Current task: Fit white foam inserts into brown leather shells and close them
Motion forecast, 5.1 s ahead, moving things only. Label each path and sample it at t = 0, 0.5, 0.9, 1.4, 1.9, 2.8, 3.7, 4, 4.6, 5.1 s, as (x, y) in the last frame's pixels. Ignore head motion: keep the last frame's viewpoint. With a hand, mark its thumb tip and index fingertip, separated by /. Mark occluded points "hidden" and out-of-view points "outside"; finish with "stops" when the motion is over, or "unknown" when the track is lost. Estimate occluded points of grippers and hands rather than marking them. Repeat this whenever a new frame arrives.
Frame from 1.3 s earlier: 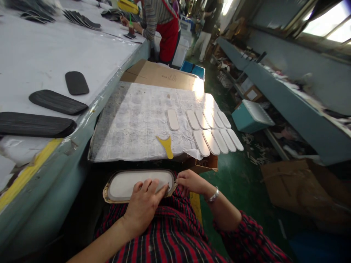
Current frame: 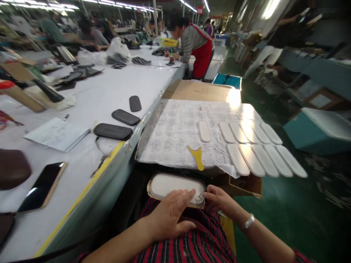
brown leather shell with white foam insert: (177, 190) (178, 191) (175, 188) (181, 192) (175, 190) (175, 190) (171, 188) (167, 186) (173, 189) (173, 187)
yellow Y-shaped plastic tool: (197, 156) (197, 156) (197, 156) (197, 156) (197, 156) (197, 156) (197, 156) (197, 156) (194, 156) (197, 166)
left hand: (191, 227)/(193, 195) (153, 180)/(150, 180) (164, 177)/(163, 160) (188, 191)/(196, 183) (158, 181)/(166, 172) (175, 218)/(180, 200) (153, 195)/(145, 172) (156, 197)/(150, 175) (157, 195)/(148, 173) (161, 192)/(148, 171)
right hand: (202, 192)/(207, 195) (203, 191)/(207, 196) (203, 189)/(203, 174) (199, 204)/(195, 181) (173, 173)/(167, 176) (195, 217)/(195, 206) (183, 204)/(184, 171) (167, 204)/(167, 171) (187, 157)/(190, 154) unknown

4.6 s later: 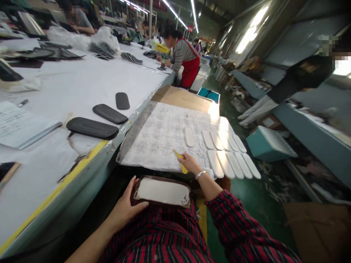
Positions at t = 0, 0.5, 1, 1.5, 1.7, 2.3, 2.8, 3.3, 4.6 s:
yellow Y-shaped plastic tool: (181, 161) (183, 170) (186, 181) (189, 192) (188, 193) (184, 204) (202, 206) (191, 203) (186, 195)
left hand: (146, 199)/(136, 177) (150, 196)/(137, 174) (183, 212)/(185, 183) (179, 210)/(186, 183) (180, 212)/(186, 178) (180, 208)/(187, 180) (182, 209)/(191, 186) (182, 210)/(189, 187) (180, 208)/(184, 177)

